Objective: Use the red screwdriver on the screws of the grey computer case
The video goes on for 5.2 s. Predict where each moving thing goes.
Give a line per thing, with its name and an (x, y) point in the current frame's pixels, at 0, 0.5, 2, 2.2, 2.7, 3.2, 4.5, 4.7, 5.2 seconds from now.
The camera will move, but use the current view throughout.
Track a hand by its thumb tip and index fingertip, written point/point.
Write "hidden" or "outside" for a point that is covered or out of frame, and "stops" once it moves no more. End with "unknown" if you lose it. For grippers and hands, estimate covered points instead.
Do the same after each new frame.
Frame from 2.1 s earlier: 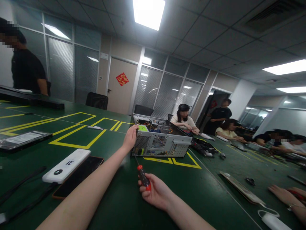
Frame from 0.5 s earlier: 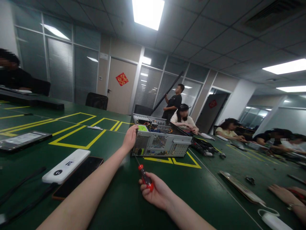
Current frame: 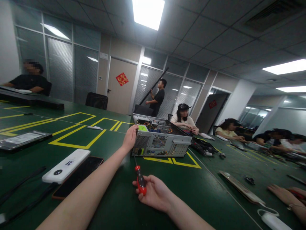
red and black screwdriver: (139, 175) (142, 172) (143, 169) (143, 166) (148, 164) (145, 171) stops
right hand: (144, 177)/(138, 176) (142, 173)/(139, 177) (143, 178)/(140, 172) (147, 179)/(140, 169) (153, 163)/(153, 159) (148, 170)/(146, 175) (145, 171)/(141, 176) (144, 173)/(142, 177) (146, 170)/(141, 175)

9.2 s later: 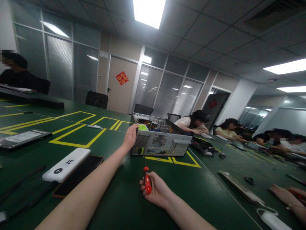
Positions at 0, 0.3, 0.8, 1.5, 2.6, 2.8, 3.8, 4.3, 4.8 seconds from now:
red and black screwdriver: (147, 175) (146, 174) (153, 174) (153, 167) (155, 163) stops
right hand: (147, 173)/(143, 177) (146, 173)/(144, 177) (149, 177)/(151, 176) (155, 172)/(153, 166) (156, 166)/(155, 159) (157, 163)/(155, 160) (156, 166)/(153, 161) (155, 169)/(152, 157) (156, 166)/(153, 155)

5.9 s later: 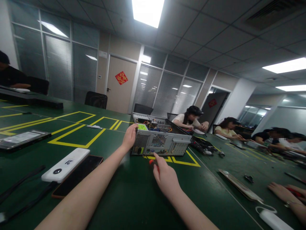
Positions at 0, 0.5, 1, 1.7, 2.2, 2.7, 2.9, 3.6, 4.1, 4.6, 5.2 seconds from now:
red and black screwdriver: (153, 162) (153, 164) (152, 167) (148, 169) (149, 171) stops
right hand: (156, 165)/(154, 153) (154, 167)/(153, 155) (155, 179)/(150, 165) (146, 170)/(148, 167) (150, 170)/(145, 172) stops

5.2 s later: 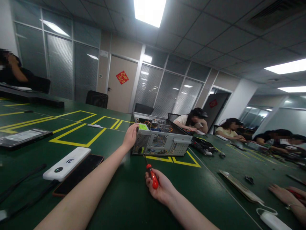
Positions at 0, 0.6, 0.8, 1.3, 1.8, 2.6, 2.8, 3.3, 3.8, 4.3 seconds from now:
red and black screwdriver: (151, 171) (152, 170) (152, 170) (151, 170) (150, 169) (152, 163) (157, 158) (170, 150) (166, 152) (164, 151)
right hand: (151, 169)/(148, 172) (153, 166)/(151, 169) (153, 167)/(152, 171) (153, 168)/(150, 170) (152, 167)/(147, 170) (148, 166)/(149, 165) (154, 161)/(153, 160) (172, 155)/(171, 150) (168, 157)/(166, 152) (168, 157)/(165, 150)

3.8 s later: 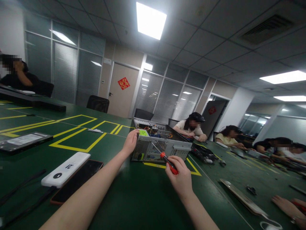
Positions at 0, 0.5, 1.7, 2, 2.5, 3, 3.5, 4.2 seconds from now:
right hand: (168, 164)/(165, 159) (168, 165)/(165, 157) (167, 166)/(170, 153) (168, 165)/(172, 153) (165, 167)/(168, 153) (165, 166)/(166, 156) (167, 161)/(167, 161) (164, 162)/(162, 165)

